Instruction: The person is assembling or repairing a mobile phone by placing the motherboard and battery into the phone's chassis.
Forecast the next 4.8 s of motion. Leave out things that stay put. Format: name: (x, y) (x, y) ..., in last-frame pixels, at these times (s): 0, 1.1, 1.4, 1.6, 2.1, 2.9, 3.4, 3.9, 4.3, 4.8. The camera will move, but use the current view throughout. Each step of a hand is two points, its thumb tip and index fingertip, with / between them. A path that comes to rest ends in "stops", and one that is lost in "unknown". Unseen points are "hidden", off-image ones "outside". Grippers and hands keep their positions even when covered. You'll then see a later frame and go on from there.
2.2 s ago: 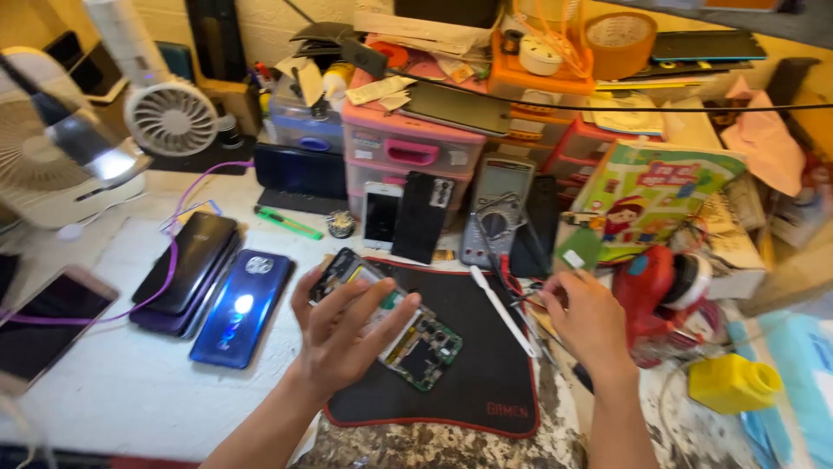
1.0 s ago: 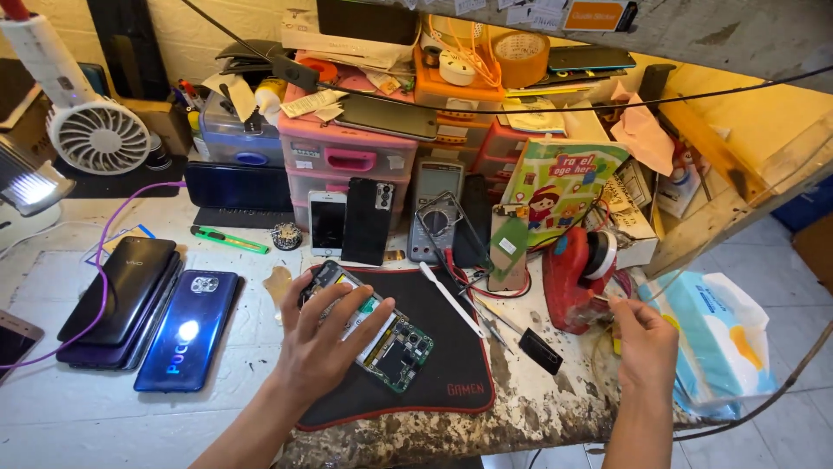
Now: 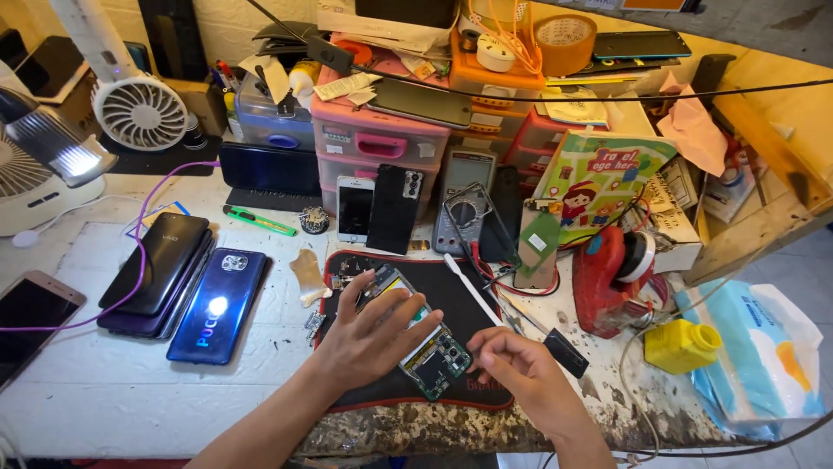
opened phone chassis: (414, 334) (417, 339) (413, 307) (447, 295) (430, 314) (426, 306) (425, 305) (423, 307) stops
left hand: (417, 316)/(437, 313) (415, 320)/(411, 328) (395, 305)/(406, 302) (447, 348)/(434, 296) (419, 316)/(416, 304) (417, 309)/(416, 296) (417, 311)/(415, 298) (412, 306)/(412, 280) (415, 309)/(414, 284) (395, 291)/(406, 289)
right hand: (482, 353)/(478, 364) (476, 340)/(464, 298) (456, 330)/(500, 269) (489, 293)/(536, 236) (478, 269)/(480, 249) (422, 287)/(414, 297) (422, 289)/(416, 295) (422, 292)/(414, 301) (419, 292)/(412, 299) (419, 294)/(412, 306)

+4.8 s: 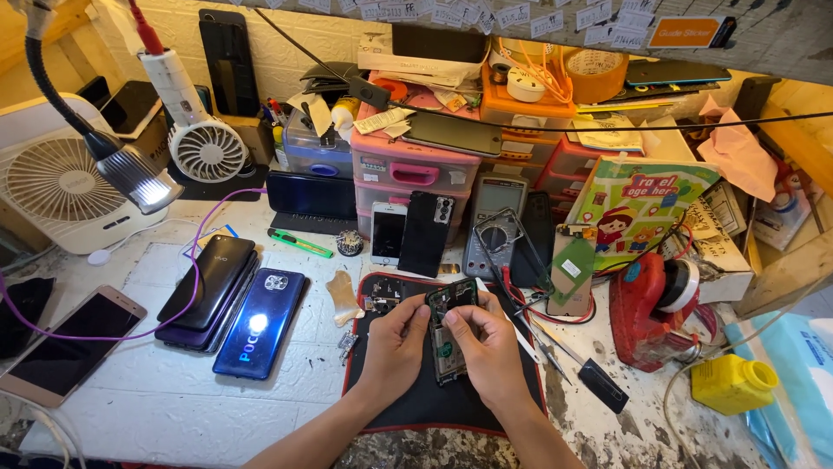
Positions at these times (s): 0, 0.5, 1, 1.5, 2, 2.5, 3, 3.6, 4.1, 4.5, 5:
left hand: (427, 311)/(438, 309) (427, 311)/(438, 286) (432, 304)/(438, 297) (427, 300)/(431, 301) (426, 301)/(432, 300) (426, 302)/(432, 301) (424, 299)/(429, 300) (430, 309)/(429, 297) (438, 316)/(427, 297) (437, 327)/(432, 291) (430, 317)/(434, 296)
right hand: (450, 314)/(443, 326) (448, 314)/(442, 324) (444, 318)/(438, 328) (442, 318)/(434, 331) (450, 317)/(436, 342) (436, 329)/(437, 344) (439, 327)/(441, 342) (443, 325)/(445, 345) (442, 328)/(442, 344) (450, 325)/(446, 341) (440, 316)/(453, 338)

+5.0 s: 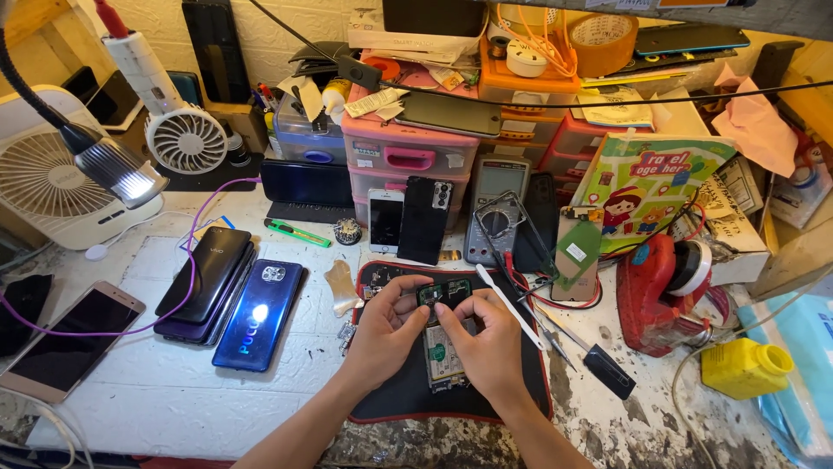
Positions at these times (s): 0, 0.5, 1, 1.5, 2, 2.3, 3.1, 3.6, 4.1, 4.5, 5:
opened phone chassis: (445, 336) (447, 336) (447, 335) (447, 336) (446, 337) (446, 336) (446, 339) (446, 338) (440, 309) (447, 265) (449, 279)
left hand: (429, 307)/(434, 286) (426, 306)/(435, 285) (431, 316)/(435, 287) (420, 305)/(434, 284) (428, 310)/(434, 288) (431, 314)/(435, 287) (429, 311)/(434, 287) (438, 330)/(437, 286) (424, 311)/(411, 243) (432, 262)/(429, 258) (430, 284)/(438, 273)
right hand: (439, 307)/(454, 328) (451, 303)/(454, 325) (443, 312)/(449, 325) (444, 315)/(443, 318) (445, 314)/(451, 330) (440, 313)/(452, 330) (442, 310)/(451, 327) (451, 309)/(458, 330) (475, 277)/(472, 265) (465, 277)/(456, 269) (461, 294)/(459, 283)

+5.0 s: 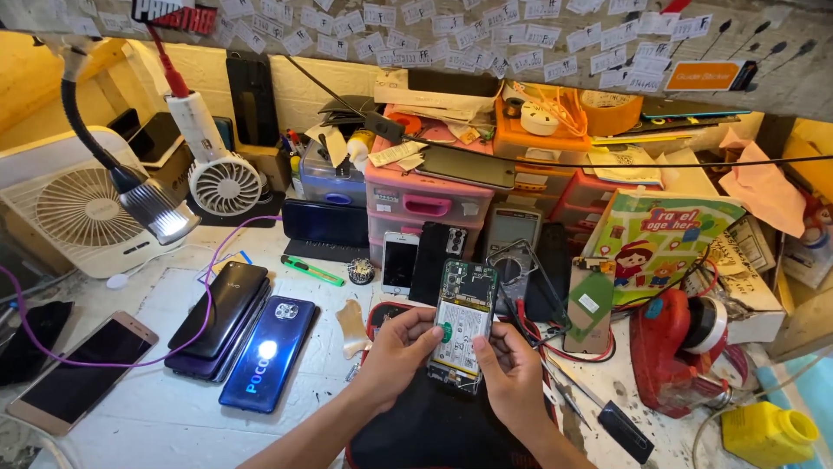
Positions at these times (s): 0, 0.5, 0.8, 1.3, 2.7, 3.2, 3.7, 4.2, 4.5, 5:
opened phone chassis: (462, 326) (467, 331) (475, 338) (479, 344) (466, 341) (492, 347) (442, 331) stops
left hand: (443, 331)/(451, 320) (448, 339)/(455, 328) (454, 345)/(460, 336) (460, 354)/(467, 343) (459, 358)/(459, 361) (448, 330)/(451, 318) (431, 320)/(438, 314) (441, 328)/(445, 317) (444, 331)/(444, 317) (448, 336)/(449, 328)
right hand: (474, 343)/(471, 330) (488, 331)/(479, 325) (493, 329)/(494, 346) (495, 326)/(503, 350) (483, 333)/(468, 311) (486, 334)/(464, 347) (487, 330)/(471, 338) (489, 326)/(477, 335) (477, 336)/(476, 328) (482, 336)/(485, 339)

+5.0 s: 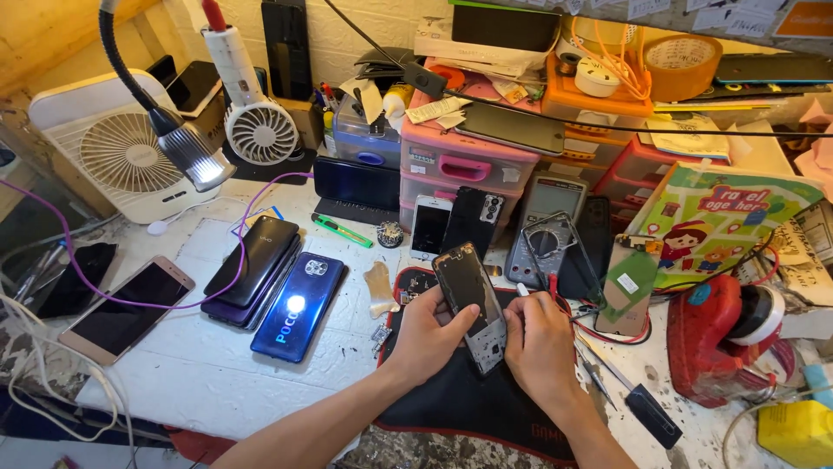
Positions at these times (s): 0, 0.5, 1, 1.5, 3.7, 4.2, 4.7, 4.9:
opened phone chassis: (472, 307) (452, 279) (414, 253) (451, 334) hidden hidden (447, 350) (449, 369)
dark teal screwdriver: hidden hidden hidden hidden hidden hidden (306, 78) (329, 143)
left hand: (476, 308)/(477, 300) (449, 267)/(453, 262) (399, 240)/(413, 231) (454, 305)/(452, 314) (316, 95)/(325, 87) (306, 95)/(311, 94) (280, 61)/(292, 76) (298, 140)/(303, 143)
right hand: (509, 310)/(512, 314) (554, 289)/(545, 317) (435, 386)/(460, 331) unknown

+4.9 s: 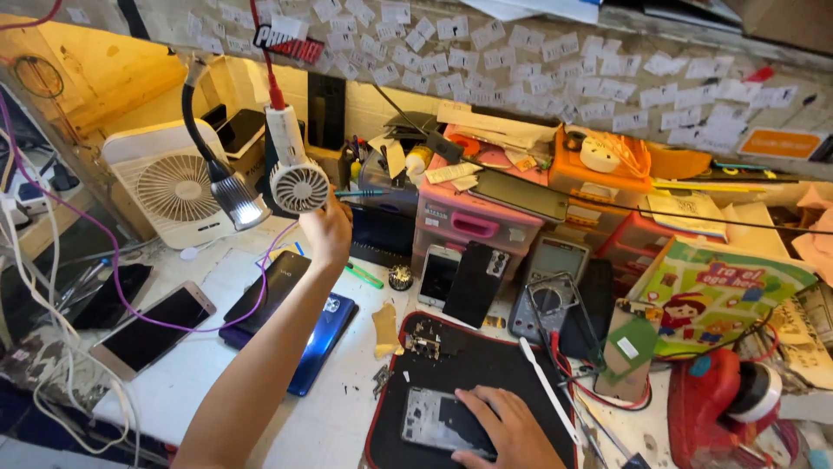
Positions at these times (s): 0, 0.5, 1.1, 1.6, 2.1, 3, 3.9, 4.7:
opened phone chassis: (452, 422) (470, 430) (454, 421) (458, 423) (461, 424) (477, 426) (478, 419) (481, 420)
dark teal screwdriver: (357, 193) (494, 358) (397, 395) (409, 375) (419, 362) (415, 382) (442, 381) (466, 370)
left hand: (330, 188)/(334, 191) (509, 370)/(493, 362) (422, 394)/(408, 387) (427, 387)/(425, 390) (433, 377)/(425, 383) (432, 398)/(423, 406) (448, 391)/(427, 405) (468, 386)/(445, 395)
right hand: (453, 449)/(455, 388) (492, 390)/(484, 384) (447, 455)/(457, 390) (448, 453)/(458, 399) (452, 457)/(459, 401) (483, 459)/(473, 398) (496, 449)/(496, 386) (498, 446)/(495, 384)

